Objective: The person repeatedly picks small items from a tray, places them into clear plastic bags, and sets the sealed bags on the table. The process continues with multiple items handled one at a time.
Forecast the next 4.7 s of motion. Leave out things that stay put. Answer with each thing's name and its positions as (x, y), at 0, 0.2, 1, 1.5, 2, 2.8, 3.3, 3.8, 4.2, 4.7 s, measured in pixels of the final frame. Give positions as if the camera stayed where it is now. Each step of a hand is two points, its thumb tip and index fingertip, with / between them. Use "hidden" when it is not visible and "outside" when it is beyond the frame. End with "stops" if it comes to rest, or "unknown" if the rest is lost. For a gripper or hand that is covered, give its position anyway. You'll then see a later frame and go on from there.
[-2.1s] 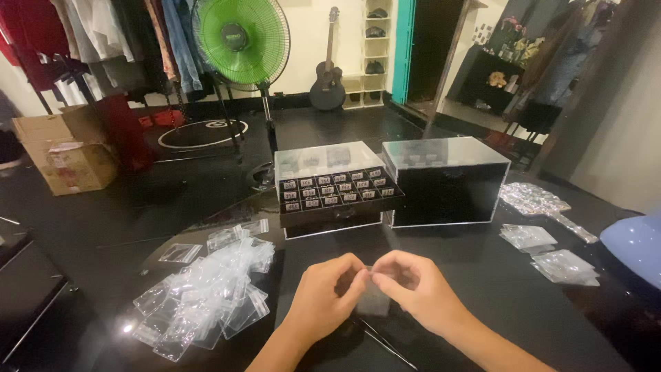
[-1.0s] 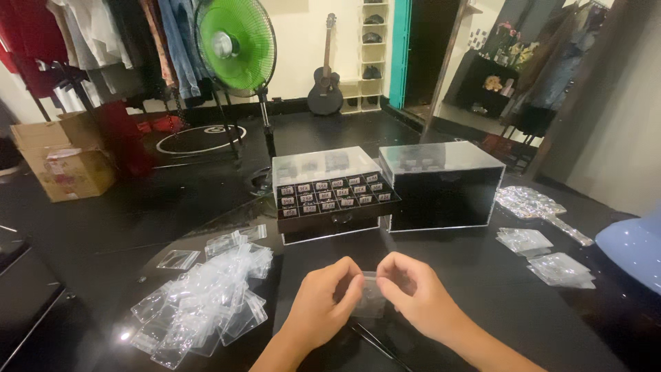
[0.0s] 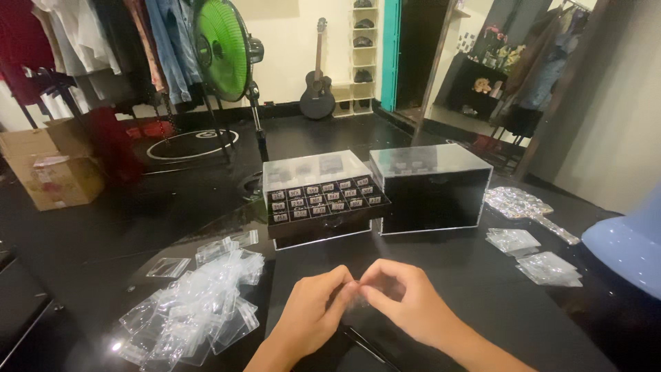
small clear zip bag: (357, 300) (361, 300) (534, 234) (546, 269) hidden hidden hidden hidden hidden hidden
left hand: (354, 287)/(347, 301) (359, 287)/(348, 298) (345, 284)/(351, 285) (344, 287)/(349, 286) (231, 269)/(229, 265) (221, 294)/(208, 275) (214, 284)/(206, 278) (339, 319)/(346, 297) (363, 265)/(367, 250) (360, 295)/(363, 296)
right hand: (360, 289)/(361, 295) (364, 288)/(364, 292) (522, 219)/(524, 228) (543, 264)/(548, 252) (423, 292)/(440, 297) (386, 317)/(399, 324) (384, 318)/(396, 324) (368, 282)/(351, 304) (382, 270)/(382, 281) (380, 269)/(380, 291)

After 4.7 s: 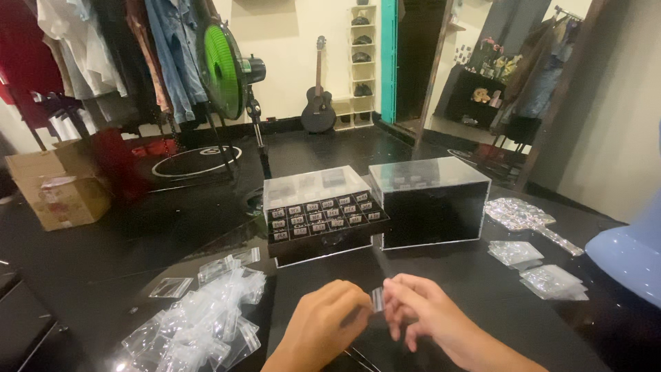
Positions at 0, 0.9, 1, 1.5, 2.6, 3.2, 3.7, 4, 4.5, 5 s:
small clear zip bag: (374, 302) (369, 319) (368, 322) (373, 301) (355, 291) (354, 287) (360, 293) (372, 317) (369, 312) (366, 310)
left hand: (363, 310)/(366, 311) (361, 298)/(373, 311) (366, 309)/(374, 313) (380, 323)/(376, 284) (368, 302)/(361, 280) (370, 301)/(356, 280) (380, 312)/(363, 283) (365, 298)/(364, 299) (360, 296)/(359, 297) (358, 294)/(356, 297)
right hand: (383, 283)/(383, 306) (380, 311)/(379, 312) (383, 307)/(386, 312) (386, 302)/(388, 307) (347, 219)/(344, 224) (366, 278)/(370, 281) (373, 291)/(372, 291) (369, 298)/(376, 304) (369, 296)/(371, 301) (371, 293)/(370, 300)

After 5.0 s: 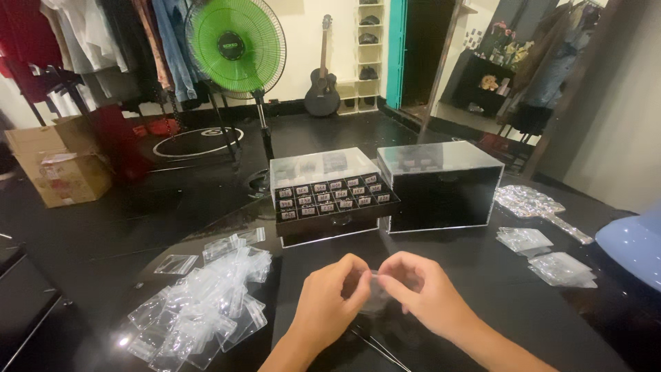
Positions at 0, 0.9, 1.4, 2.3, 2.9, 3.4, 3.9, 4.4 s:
small clear zip bag: (375, 295) (378, 296) (375, 289) (376, 305) (384, 304) (393, 300) (379, 314) (376, 314)
left hand: (367, 278)/(365, 281) (372, 279)/(373, 284) (366, 276)/(370, 276) (373, 281)/(364, 296) (376, 290)/(366, 302) (380, 290)/(378, 295) (374, 289)/(368, 302) (371, 288)/(370, 294)
right hand: (380, 278)/(379, 285) (385, 276)/(383, 285) (387, 270)/(390, 281) (383, 285)/(382, 292) (390, 282)/(393, 292) (379, 287)/(390, 299) (380, 290)/(382, 301) (379, 291)/(379, 299)

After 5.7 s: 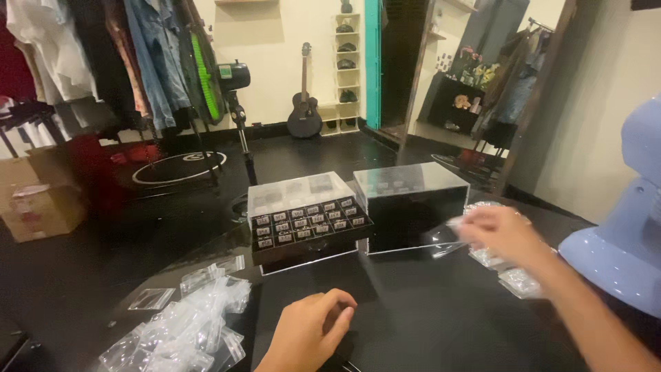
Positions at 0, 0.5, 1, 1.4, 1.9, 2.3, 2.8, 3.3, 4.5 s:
small clear zip bag: (446, 239) (517, 278) hidden hidden hidden hidden hidden hidden hidden
small clear zip bag: hidden hidden hidden hidden (252, 322) (354, 313) (354, 328) (353, 337) (340, 308)
left hand: (348, 314)/(350, 311) (344, 313)/(344, 313) (205, 282)/(210, 301) (196, 315)/(201, 317) (237, 321)/(247, 313) (370, 354)/(357, 332) (356, 309)/(352, 313) (348, 326)/(354, 323) (354, 315)/(349, 290)
right hand: (458, 228)/(455, 227) (498, 248)/(505, 245) (413, 296)/(419, 301) (388, 314)/(394, 321) (356, 323)/(356, 339) (357, 310)/(362, 313) (362, 312)/(354, 316) (359, 325)/(359, 327) (366, 281)/(366, 284)

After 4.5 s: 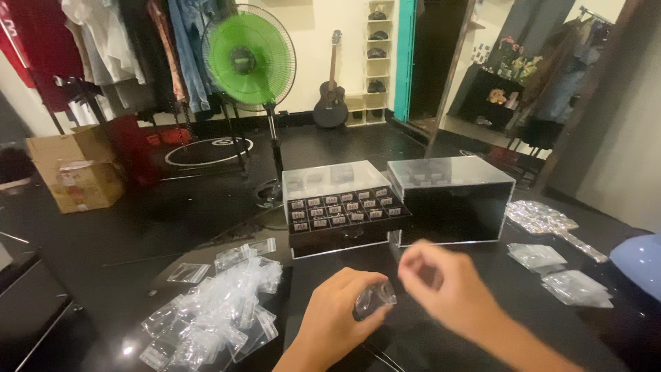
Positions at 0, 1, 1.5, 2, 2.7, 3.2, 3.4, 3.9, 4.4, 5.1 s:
small clear zip bag: (375, 298) (367, 289) (365, 283) (363, 286) (363, 288) (363, 290) (362, 288) (362, 282) (378, 298) (374, 314)
left hand: (388, 306)/(385, 280) (380, 300)/(375, 275) (380, 296)/(373, 272) (378, 297)/(370, 272) (378, 300)/(370, 277) (377, 301)/(370, 277) (375, 299)/(368, 277) (377, 294)/(365, 272) (382, 292)/(372, 283) (371, 295)/(364, 307)
right hand: (402, 273)/(403, 276) (355, 203)/(354, 206) (363, 200)/(365, 206) (354, 206)/(355, 211) (358, 200)/(357, 206) (355, 208)/(356, 208) (353, 200)/(357, 201) (370, 267)/(375, 276) (383, 287)/(381, 288) (375, 294)/(377, 301)

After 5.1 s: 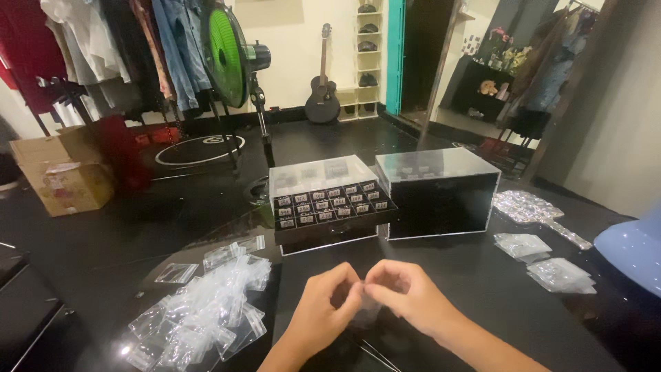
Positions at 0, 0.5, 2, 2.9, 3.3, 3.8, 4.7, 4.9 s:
small clear zip bag: (365, 306) (363, 305) (362, 302) (443, 256) (557, 268) hidden hidden hidden
small clear zip bag: hidden hidden hidden hidden hidden hidden (278, 280) (361, 283)
left hand: (361, 287)/(354, 300) (359, 286)/(355, 296) (362, 281)/(353, 296) (360, 282)/(356, 292) (361, 291)/(358, 298) (308, 267)/(282, 297) (258, 285)/(267, 272) (344, 287)/(354, 284)
right hand: (365, 286)/(367, 294) (364, 287)/(364, 293) (369, 285)/(367, 290) (452, 241)/(450, 249) (560, 261)/(568, 264) (492, 261)/(494, 269) (373, 300)/(369, 297) (366, 304)/(362, 293)

